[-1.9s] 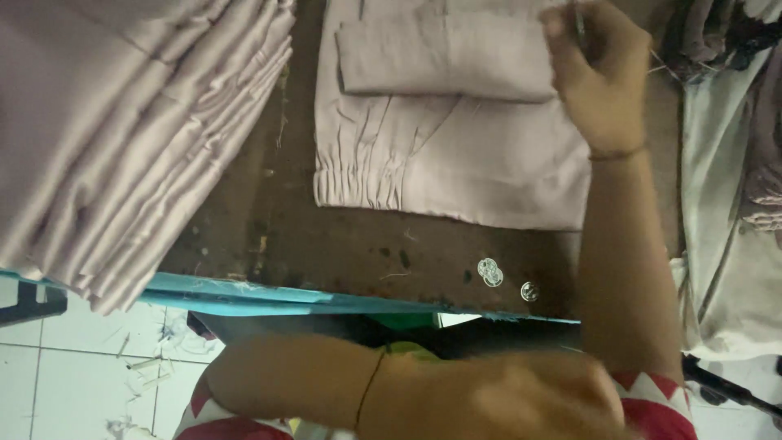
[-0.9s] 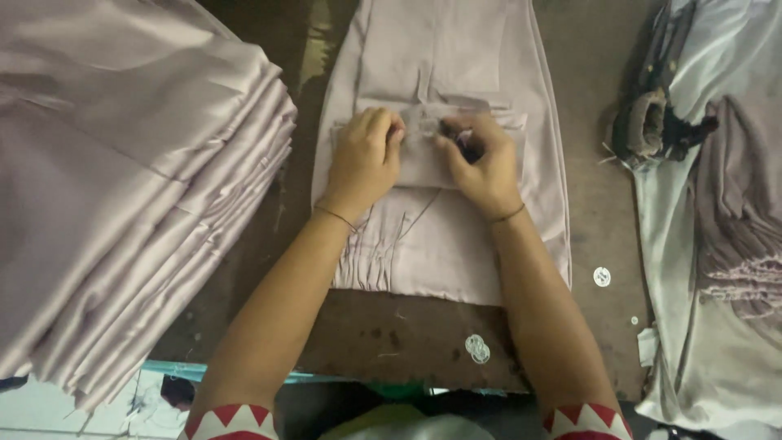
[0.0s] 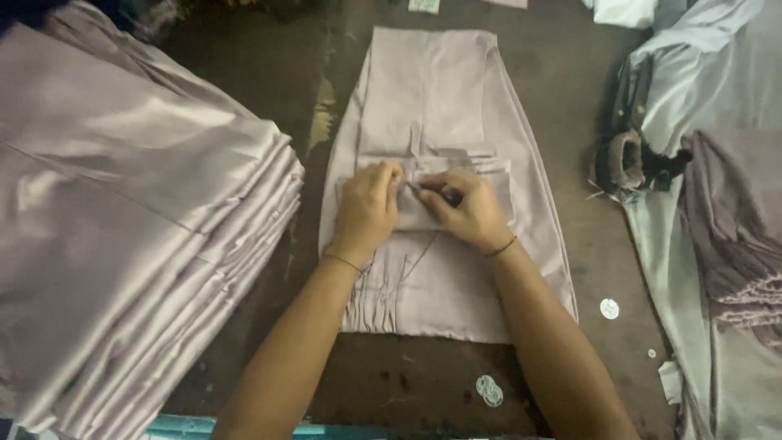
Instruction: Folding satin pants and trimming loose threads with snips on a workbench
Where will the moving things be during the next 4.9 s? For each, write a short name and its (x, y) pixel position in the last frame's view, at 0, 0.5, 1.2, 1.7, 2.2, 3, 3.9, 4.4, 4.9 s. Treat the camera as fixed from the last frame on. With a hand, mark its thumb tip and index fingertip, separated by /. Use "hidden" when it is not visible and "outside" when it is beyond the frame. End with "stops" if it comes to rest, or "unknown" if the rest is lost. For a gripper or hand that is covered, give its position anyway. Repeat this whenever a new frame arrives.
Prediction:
black thread snips: (437, 191) (434, 194) (459, 166) (449, 170) (452, 181) (439, 187) (467, 165) (535, 258) (556, 273)
left hand: (398, 176)/(400, 179) (402, 181)/(401, 183) (408, 197)/(405, 204) (413, 201)/(410, 198) (411, 197)/(408, 193) (410, 188)/(407, 188) (155, 361)/(142, 368) (359, 382)/(341, 348) (394, 266)/(387, 262)
right hand: (422, 193)/(419, 182) (421, 198)/(423, 180) (447, 171)/(448, 160) (435, 180)/(439, 161) (436, 185)/(443, 165) (429, 198)/(436, 182) (455, 162)/(462, 155) (503, 281)/(505, 259) (547, 292)/(534, 268)

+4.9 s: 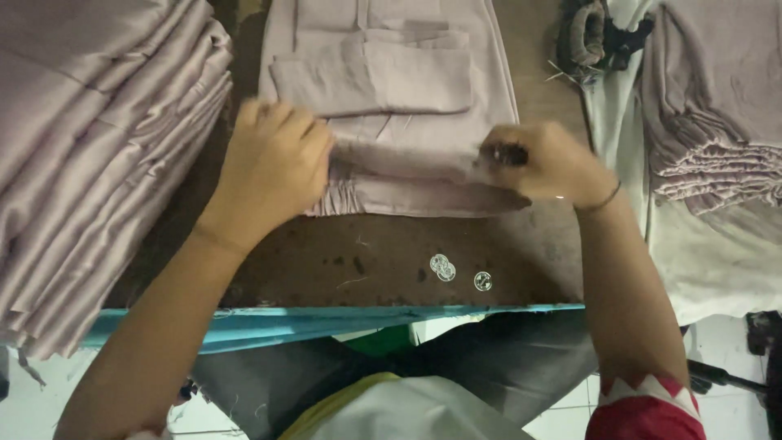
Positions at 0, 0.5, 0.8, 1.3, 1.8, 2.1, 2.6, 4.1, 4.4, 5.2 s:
mauve satin pants: (391, 73) (389, 61) (388, 66) (387, 83) (389, 78) (390, 71) (386, 75) (410, 62) (398, 75) (398, 53)
black thread snips: (503, 154) (504, 110) (499, 127) (498, 135) (490, 156) (487, 166) (483, 173) (542, 113) (577, 127) (552, 147)
left hand: (333, 144)/(325, 142) (422, 173)/(430, 164) (437, 189)/(439, 177) (438, 167)/(439, 169) (438, 184)/(438, 178) (440, 180)/(437, 177) (435, 184)/(439, 176) (320, 154)/(290, 148) (315, 173)/(292, 155) (280, 142)/(289, 138)
right hand: (494, 175)/(482, 151) (486, 113)/(475, 104) (491, 114)/(476, 130) (483, 136)/(479, 130) (478, 173)/(473, 157) (476, 185)/(470, 165) (473, 192)/(468, 175) (522, 111)/(525, 99) (543, 124)/(570, 146) (528, 151)/(550, 143)

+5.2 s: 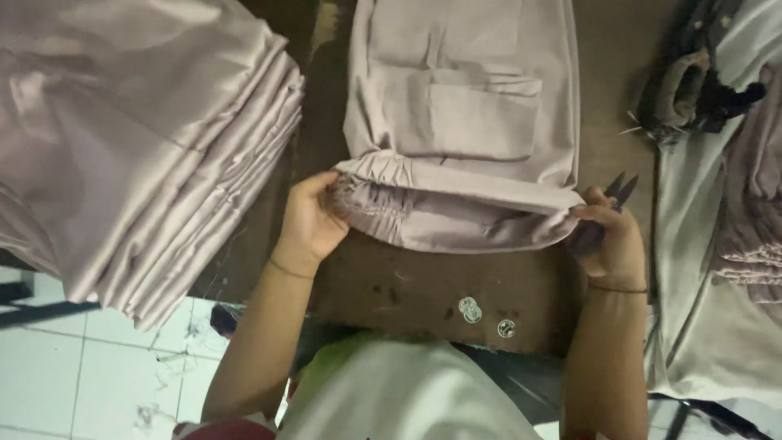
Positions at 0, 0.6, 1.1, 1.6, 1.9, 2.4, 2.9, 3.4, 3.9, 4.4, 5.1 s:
mauve satin pants: (462, 104) (454, 100) (435, 107) (435, 107) (435, 107) (435, 107) (463, 118) (453, 124) (446, 140) stops
black thread snips: (605, 214) (606, 183) (568, 243) (356, 236) (342, 222) (535, 232) (578, 220) (575, 235) (573, 258) (587, 282) (480, 241)
left hand: (338, 173)/(346, 171) (333, 163)/(349, 167) (312, 202)/(311, 187) (304, 203)/(307, 204) (307, 202)/(310, 205) (266, 209)/(271, 250) (337, 196)/(343, 176) (347, 221)/(333, 181) (351, 228)/(327, 194) (398, 225)/(394, 215) (398, 221)/(397, 210)
right hand: (579, 212)/(604, 209) (561, 183)/(581, 195) (565, 222)/(562, 215) (349, 241)/(352, 218) (337, 228)/(340, 207) (514, 223)/(523, 210) (548, 211)/(549, 229) (540, 228)/(552, 241) (542, 257)/(556, 263) (548, 258)/(570, 240) (461, 231)/(464, 217)

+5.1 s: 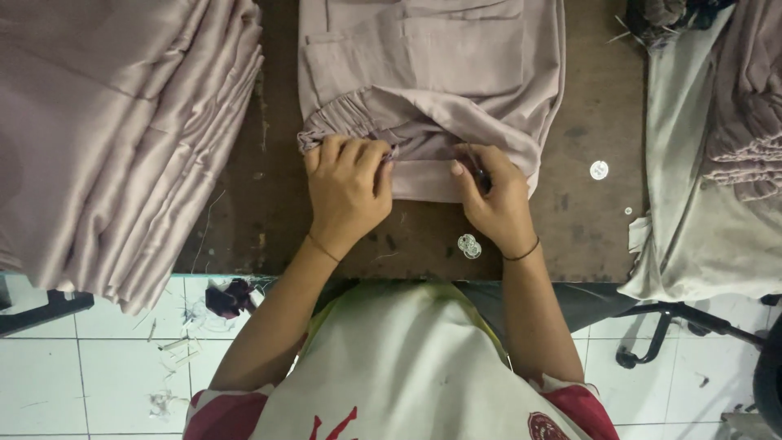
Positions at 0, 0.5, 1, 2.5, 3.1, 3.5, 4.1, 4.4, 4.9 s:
mauve satin pants: (430, 67) (432, 63) (433, 58) (431, 61) (431, 60) (433, 62) (425, 52) (425, 52) (445, 35)
black thread snips: (477, 174) (468, 170) (418, 181) (416, 183) (416, 181) (415, 180) (536, 195) (591, 203) (565, 182)
left hand: (388, 164)/(386, 151) (377, 153)/(379, 153) (377, 156)/(379, 159) (376, 160)/(378, 162) (376, 161)/(378, 163) (375, 161)/(376, 163) (236, 240)/(243, 251) (268, 233)/(266, 245) (321, 153)/(317, 120)
right hand: (456, 165)/(457, 150) (456, 168)/(453, 141) (411, 188)/(413, 159) (405, 187)/(406, 169) (402, 184)/(403, 168) (403, 189)/(405, 163) (515, 195)/(518, 168) (557, 199)/(586, 176) (550, 185)/(563, 163)

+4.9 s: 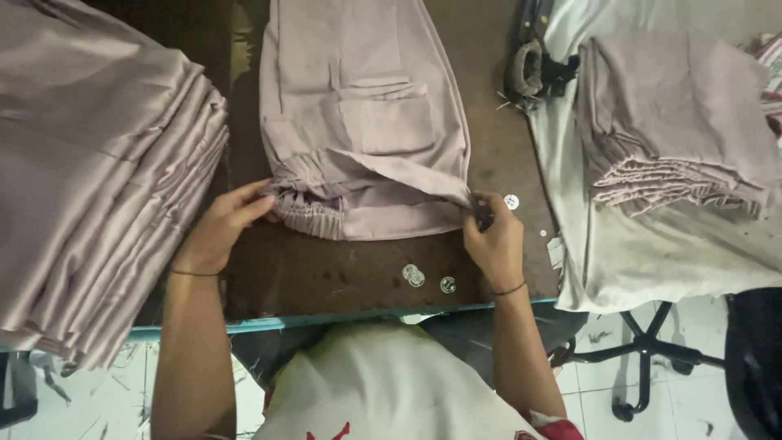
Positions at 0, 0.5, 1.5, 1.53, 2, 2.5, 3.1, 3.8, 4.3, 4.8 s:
mauve satin pants: (364, 110) (353, 121) (362, 131) (360, 131) (358, 147) (362, 144) (364, 126) (358, 128) (354, 178) (366, 192)
black thread snips: (479, 211) (496, 214) (433, 108) (429, 107) (464, 167) (539, 134) outside (377, 27) (413, 192) (436, 249)
left hand: (273, 201)/(271, 179) (275, 234)/(255, 226) (285, 148)/(279, 118) (288, 146)/(281, 120) (290, 189)/(288, 186) (327, 233)/(320, 191) (402, 203)/(397, 182) (403, 204)/(408, 181) (390, 224)/(395, 190) (321, 272)/(322, 246)
right hand: (469, 215)/(474, 196) (485, 228)/(489, 194) (420, 124)/(427, 101) (416, 123)/(425, 105) (441, 175)/(440, 167) (527, 126)/(519, 124) outside (370, 27)/(368, 18) (423, 189)/(403, 165) (441, 255)/(418, 226)

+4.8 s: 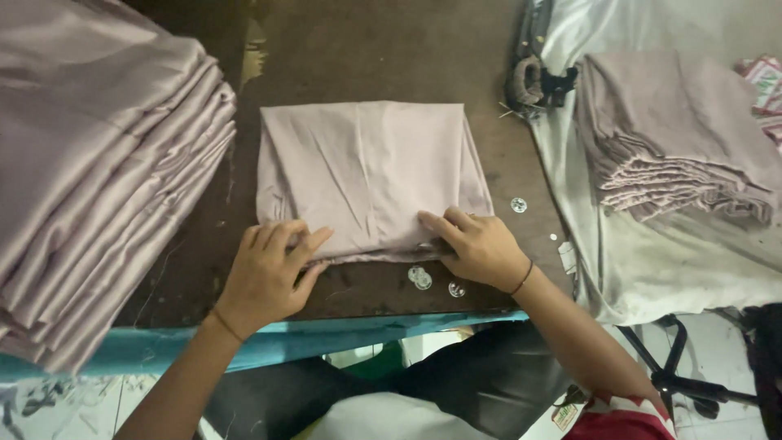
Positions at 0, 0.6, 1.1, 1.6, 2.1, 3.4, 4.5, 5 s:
mauve satin pants: (370, 183) (382, 182) (373, 180) (386, 171) (391, 206) outside outside hidden
black thread snips: (442, 246) (444, 130) (485, 116) (487, 137) (512, 246) outside (485, 143) (593, 157)
left hand: (321, 265)/(323, 236) (363, 142)/(362, 106) (302, 227)/(294, 177) (275, 203)/(288, 190) (302, 138)/(258, 107) unknown
right hand: (447, 254)/(424, 220) (431, 127)/(448, 94) (472, 113)/(487, 123) (480, 148)/(486, 133) (493, 250)/(509, 236) outside (474, 129)/(459, 160) (570, 211)/(570, 174)

